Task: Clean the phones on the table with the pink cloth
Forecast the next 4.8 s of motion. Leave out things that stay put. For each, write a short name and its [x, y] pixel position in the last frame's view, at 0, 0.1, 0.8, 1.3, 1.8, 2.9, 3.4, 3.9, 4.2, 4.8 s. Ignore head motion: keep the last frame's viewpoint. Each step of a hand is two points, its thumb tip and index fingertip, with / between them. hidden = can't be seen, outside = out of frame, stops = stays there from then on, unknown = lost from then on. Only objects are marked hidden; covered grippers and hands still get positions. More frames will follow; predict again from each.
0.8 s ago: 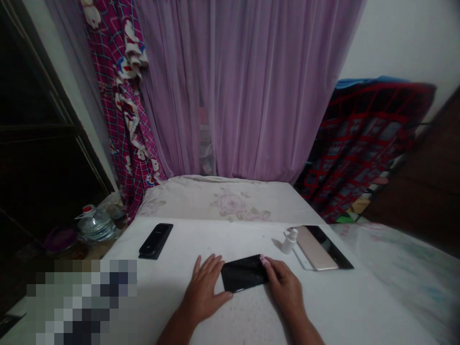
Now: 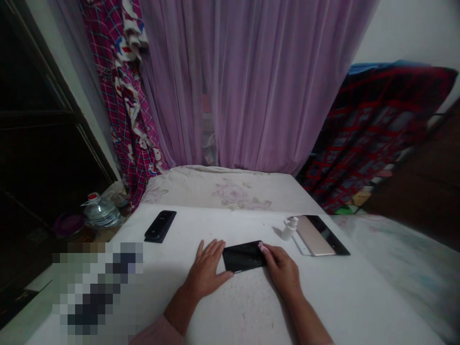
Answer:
small pink cloth: [262, 247] [263, 248] [262, 246] [262, 247] [263, 248] [290, 253] [286, 244] [265, 249] [261, 240] [265, 247]
left hand: [230, 272]/[227, 243] [230, 273]/[227, 243] [230, 273]/[228, 248] [231, 273]/[227, 248] [231, 274]/[228, 248] [230, 272]/[227, 248] [233, 277]/[227, 246] [240, 270]/[239, 246] stops
right hand: [264, 248]/[260, 246] [264, 248]/[260, 245] [264, 248]/[260, 245] [264, 248]/[260, 246] [264, 248]/[261, 246] [290, 245]/[287, 240] [285, 242]/[282, 240] [267, 248]/[265, 249] [261, 238]/[260, 240] [267, 247]/[265, 251]

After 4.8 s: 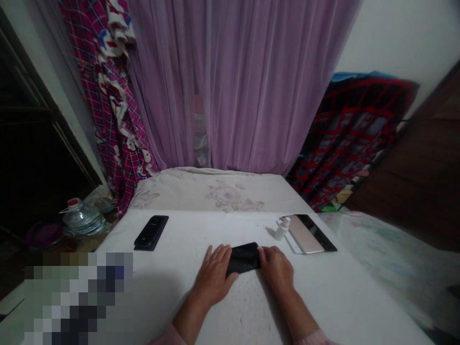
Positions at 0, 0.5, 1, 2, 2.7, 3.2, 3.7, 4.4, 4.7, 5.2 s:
small pink cloth: [259, 248] [254, 248] [264, 265] [264, 241] [242, 245] [239, 246] [254, 244] [250, 244] [227, 247] [253, 244]
left hand: [235, 273]/[234, 250] [229, 271]/[231, 248] [222, 271]/[225, 248] [225, 252]/[229, 247] [226, 252]/[230, 249] [225, 252]/[230, 249] [225, 253]/[230, 249] [222, 255]/[226, 250] stops
right hand: [261, 248]/[259, 252] [256, 248]/[251, 248] [266, 267]/[261, 262] [265, 245]/[260, 238] [247, 251]/[241, 242] [243, 251]/[237, 242] [257, 249]/[252, 239] [253, 248]/[248, 238] [231, 252]/[225, 242] [258, 249]/[252, 238]

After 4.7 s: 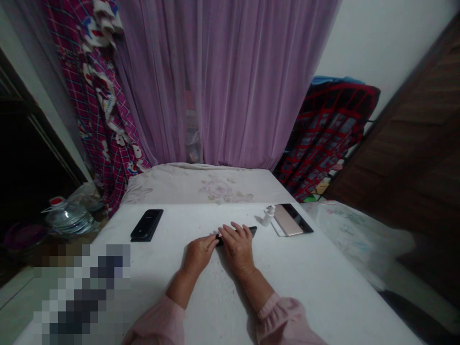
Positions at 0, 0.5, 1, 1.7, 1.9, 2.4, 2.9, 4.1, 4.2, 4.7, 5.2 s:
black smartphone: [231, 237] [233, 237] [238, 236] [241, 235] [236, 234] [228, 236] [229, 234] [226, 233] [226, 233] [225, 242] [235, 241]
small pink cloth: [220, 233] [244, 230] [246, 229] [260, 223] [250, 217] [232, 220] [239, 219] [238, 227] [235, 227] [226, 235] [249, 232]
left hand: [216, 241]/[220, 237] [215, 242]/[218, 237] [225, 238]/[230, 232] [223, 238]/[229, 234] [222, 239]/[229, 234] [224, 231]/[230, 229] [223, 232]/[228, 231] [216, 237]/[219, 232] [214, 237]/[215, 224] [216, 241]/[222, 235] [216, 240]/[221, 237]
right hand: [224, 237]/[219, 229] [248, 233]/[242, 224] [250, 234]/[245, 225] [259, 226]/[253, 219] [252, 221]/[246, 214] [234, 224]/[228, 216] [241, 223]/[236, 215] [239, 230]/[232, 227] [237, 230]/[232, 228] [228, 236]/[226, 235] [251, 234]/[247, 231]

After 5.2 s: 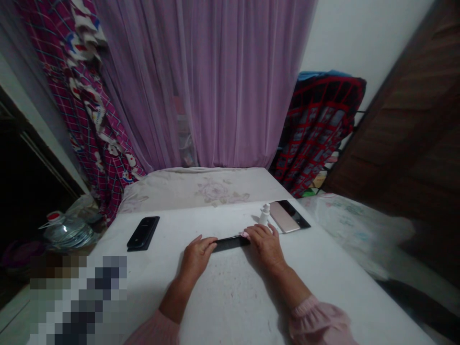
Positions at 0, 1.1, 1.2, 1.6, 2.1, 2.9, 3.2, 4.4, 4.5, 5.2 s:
black smartphone: [231, 243] [230, 242] [231, 241] [232, 241] [238, 247] [239, 238] [227, 241] [227, 249] stops
small pink cloth: [244, 233] [252, 234] [253, 234] [254, 237] [260, 239] [267, 242] [265, 242] [230, 234] [227, 236] [225, 236]
left hand: [213, 243]/[218, 240] [212, 243]/[217, 239] [212, 242]/[217, 239] [212, 244]/[217, 241] [219, 258]/[226, 255] [223, 243]/[223, 247] [212, 238]/[212, 243] [223, 260]/[218, 241] stops
right hand: [247, 234]/[243, 232] [252, 236]/[247, 235] [252, 237]/[247, 238] [252, 237]/[248, 244] [263, 237]/[259, 233] [271, 236]/[269, 234] [268, 236]/[266, 235] [233, 237]/[226, 235] [231, 239]/[223, 236] [227, 239]/[222, 236]

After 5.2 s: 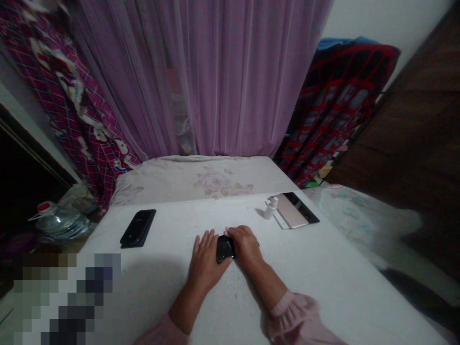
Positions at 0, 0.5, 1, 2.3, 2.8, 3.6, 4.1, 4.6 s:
small pink cloth: [227, 232] [239, 229] [247, 238] [237, 252] [241, 249] [232, 238] [233, 235] [241, 247]
right hand: [229, 235]/[223, 231] [244, 232]/[237, 228] [253, 244]/[244, 237] [241, 258]/[234, 258] [243, 255]/[236, 254] [235, 242]/[229, 237] [236, 237]/[230, 235] [246, 252]/[237, 249]

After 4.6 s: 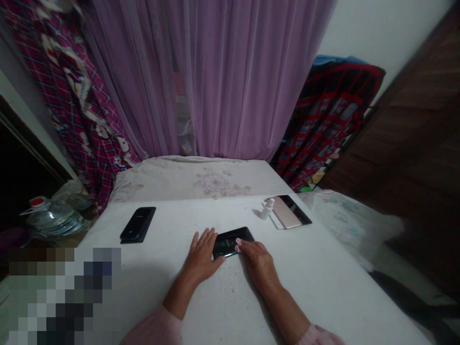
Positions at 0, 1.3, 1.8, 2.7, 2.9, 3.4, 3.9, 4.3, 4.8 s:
small pink cloth: [239, 244] [241, 228] [240, 227] [233, 231] [218, 233] [239, 229] [220, 235] [239, 239] [215, 234]
right hand: [243, 250]/[235, 246] [245, 228]/[239, 226] [243, 229]/[237, 227] [235, 232]/[231, 231] [219, 236]/[216, 236] [241, 233]/[237, 231] [221, 241]/[216, 238] [243, 245]/[234, 243] [217, 241]/[212, 240]

